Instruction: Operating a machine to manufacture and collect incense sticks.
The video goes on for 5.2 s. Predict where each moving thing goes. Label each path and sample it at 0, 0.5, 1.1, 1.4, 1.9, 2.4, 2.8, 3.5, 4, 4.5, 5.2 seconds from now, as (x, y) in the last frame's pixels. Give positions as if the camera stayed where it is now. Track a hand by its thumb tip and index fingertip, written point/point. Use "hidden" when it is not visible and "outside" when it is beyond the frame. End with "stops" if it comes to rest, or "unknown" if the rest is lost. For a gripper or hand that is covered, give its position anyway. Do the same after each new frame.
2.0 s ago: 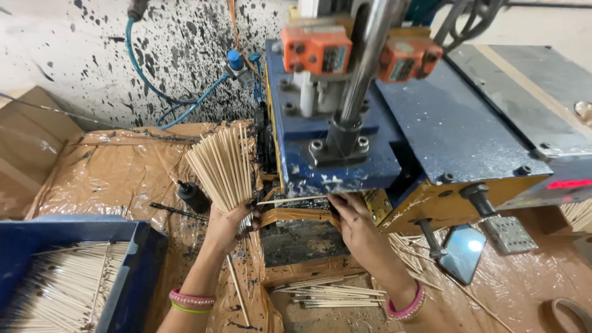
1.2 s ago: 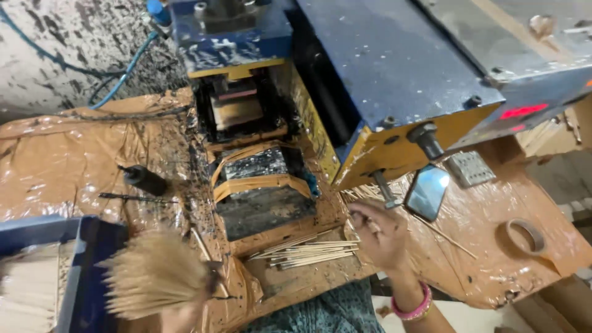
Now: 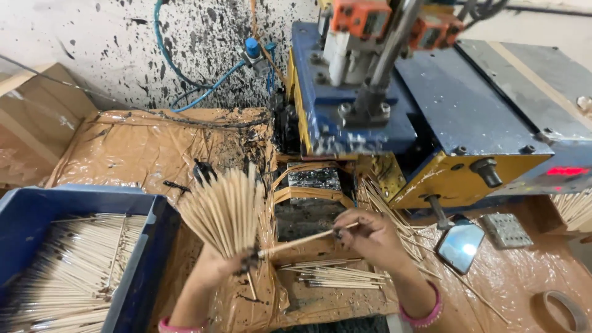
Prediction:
bundle of wooden sticks: (225, 215) (241, 152) (238, 154) (216, 172) (189, 252) (204, 227) (221, 200) (238, 147) (237, 148) (214, 166) (231, 188)
single wooden stick: (307, 240) (303, 183) (285, 185) (308, 181) (292, 171) hidden hidden hidden hidden hidden hidden
single wooden stick: hidden hidden hidden hidden hidden hidden (309, 225) (303, 179) (305, 179) (310, 189) hidden
left hand: (247, 252)/(249, 239) (260, 182)/(264, 175) (262, 184)/(261, 177) (243, 199)/(239, 186) (205, 268)/(201, 260) unknown
right hand: (342, 234)/(338, 229) (350, 195)/(334, 177) (351, 206)/(347, 194) (357, 202)/(347, 191) (336, 183)/(333, 174) (389, 241)/(382, 229) (352, 223)/(347, 219) (350, 193)/(340, 177) (348, 192)/(340, 179) (362, 198)/(354, 189) (338, 206)/(331, 190)

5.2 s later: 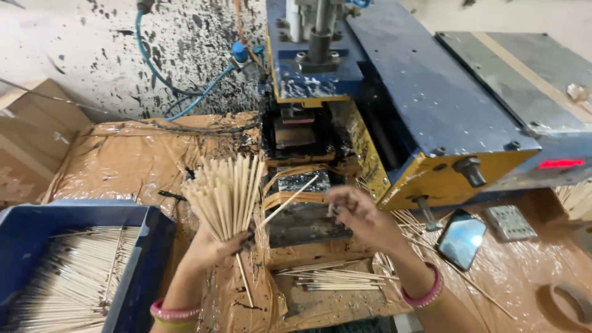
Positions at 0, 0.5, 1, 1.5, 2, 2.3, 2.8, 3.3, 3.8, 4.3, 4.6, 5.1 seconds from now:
bundle of wooden sticks: (225, 199) (225, 187) (229, 152) (230, 154) (231, 152) (208, 171) (294, 256) (228, 152) (213, 165) (289, 245) (220, 174) (195, 224)
single wooden stick: (290, 201) (293, 218) (298, 182) (297, 184) (273, 185) (292, 193) hidden hidden hidden hidden hidden hidden
single wooden stick: hidden hidden hidden hidden hidden hidden hidden hidden hidden (316, 248) (292, 207) (299, 216)
left hand: (248, 237)/(251, 223) (243, 220)/(241, 198) (252, 187)/(256, 180) (254, 185)/(256, 178) (255, 184)/(258, 176) (237, 199)/(237, 189) (275, 283)/(281, 266) (249, 187)/(250, 173) (241, 198)/(242, 190) (274, 266)/(276, 253) (238, 213)/(238, 192) (208, 246)/(208, 237)
right hand: (334, 213)/(326, 197) (345, 220)/(336, 210) (343, 194)/(331, 177) (342, 194)/(332, 180) (348, 196)/(339, 181) (348, 198)/(341, 187) (351, 245)/(343, 226) (337, 192)/(325, 178) (356, 197)/(351, 182) (356, 238)/(351, 225) (331, 204)/(321, 195) (354, 218)/(345, 208)

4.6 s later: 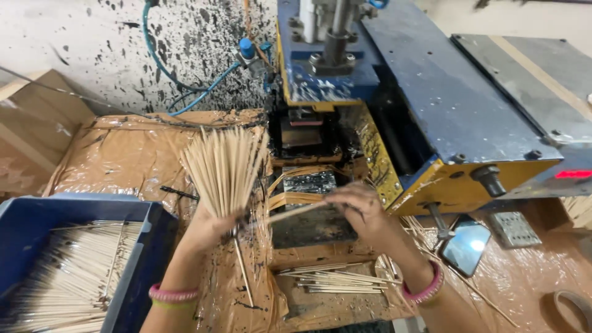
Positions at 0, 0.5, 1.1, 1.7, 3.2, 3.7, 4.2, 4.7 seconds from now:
bundle of wooden sticks: (225, 174) (197, 223) (205, 166) (229, 155) (221, 150) (218, 155) (282, 253) (225, 147)
single wooden stick: (298, 211) (305, 220) (291, 190) (303, 185) hidden hidden hidden hidden
single wooden stick: hidden hidden hidden hidden (294, 181) (277, 180) hidden hidden
single wooden stick: hidden hidden hidden hidden hidden hidden (325, 253) (291, 182)
left hand: (242, 215)/(242, 193) (210, 246)/(210, 237) (245, 195)/(245, 192) (261, 187)/(262, 184) (253, 186)/(256, 176) (247, 190)/(249, 184) (265, 286)/(268, 259) (252, 184)/(254, 176)
right hand: (338, 208)/(328, 200) (361, 224)/(352, 213) (343, 201)/(325, 187) (348, 198)/(338, 182) (344, 192)/(327, 177) (362, 201)/(360, 203) (366, 254)/(361, 232) (343, 191)/(324, 177)

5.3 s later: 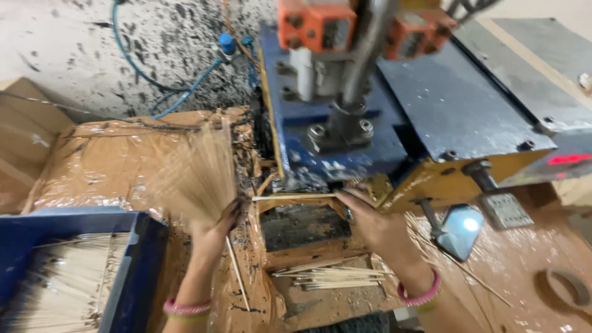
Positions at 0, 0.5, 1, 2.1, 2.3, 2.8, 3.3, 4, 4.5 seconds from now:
bundle of wooden sticks: (202, 178) (287, 252) (225, 151) (208, 160) (205, 162) (230, 148) (172, 227) (218, 151) (208, 165)
single wooden stick: hidden (330, 250) (291, 182) hidden hidden hidden hidden hidden hidden
single wooden stick: hidden hidden hidden (301, 234) (279, 194) (273, 184) hidden hidden hidden
left hand: (233, 208)/(231, 198) (267, 272)/(271, 254) (247, 187)/(250, 174) unknown
right hand: (359, 210)/(348, 195) (357, 243)/(351, 232) (338, 194)/(323, 174) (340, 230)/(333, 217) (330, 199)/(319, 188) (343, 196)/(335, 191) (410, 223)/(412, 218) (340, 189)/(319, 175) (358, 203)/(352, 196)

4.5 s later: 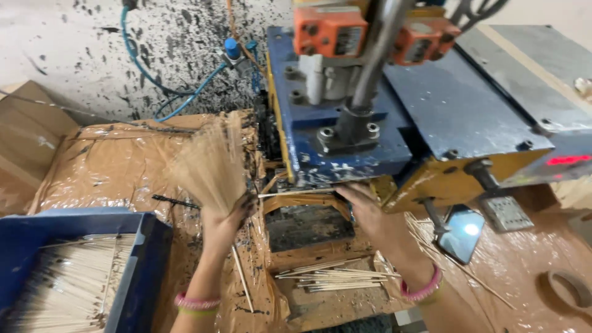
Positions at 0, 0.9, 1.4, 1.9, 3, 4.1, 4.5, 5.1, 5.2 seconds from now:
bundle of wooden sticks: (213, 168) (210, 158) (190, 189) (221, 228) (202, 159) (221, 149) (202, 159) (276, 227) (220, 189)
single wooden stick: hidden hidden hidden hidden hidden hidden hidden (307, 237) (292, 216)
left hand: (241, 202)/(245, 195) (242, 193)/(244, 185) (231, 190)/(226, 191) (274, 288)/(277, 272) (236, 191)/(238, 185) (249, 183)/(251, 174) (233, 192)/(236, 185) (259, 253)/(269, 226) (238, 227)/(244, 208)
right hand: (362, 207)/(356, 200) (335, 194)/(317, 184) (365, 182)/(333, 174) (351, 239)/(347, 213) (345, 187)/(337, 185) (338, 187)/(323, 172) (345, 196)/(335, 183) (346, 230)/(340, 219) (336, 211)/(329, 203)

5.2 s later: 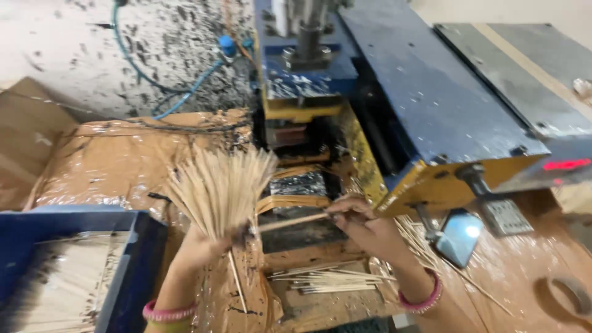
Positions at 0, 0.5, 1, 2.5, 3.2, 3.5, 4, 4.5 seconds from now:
bundle of wooden sticks: (222, 194) (221, 156) (179, 186) (195, 173) (206, 174) (218, 153) (195, 174) (289, 246)
single wooden stick: (293, 222) (293, 187) hidden hidden hidden hidden hidden hidden
single wooden stick: hidden hidden hidden hidden (279, 207) (292, 182) (295, 191) hidden
left hand: (239, 232)/(245, 213) (251, 190)/(255, 183) (215, 213)/(213, 205) (226, 204)/(228, 195) (226, 212)/(231, 199) (251, 185)/(254, 177) (230, 205)/(232, 197) (262, 266)/(266, 246)
right hand: (338, 218)/(331, 210) (342, 201)/(330, 183) (382, 219)/(376, 208) (353, 197)/(349, 196) (328, 207)/(322, 196) (342, 192)/(326, 174) (356, 208)/(348, 194) (354, 240)/(348, 228)

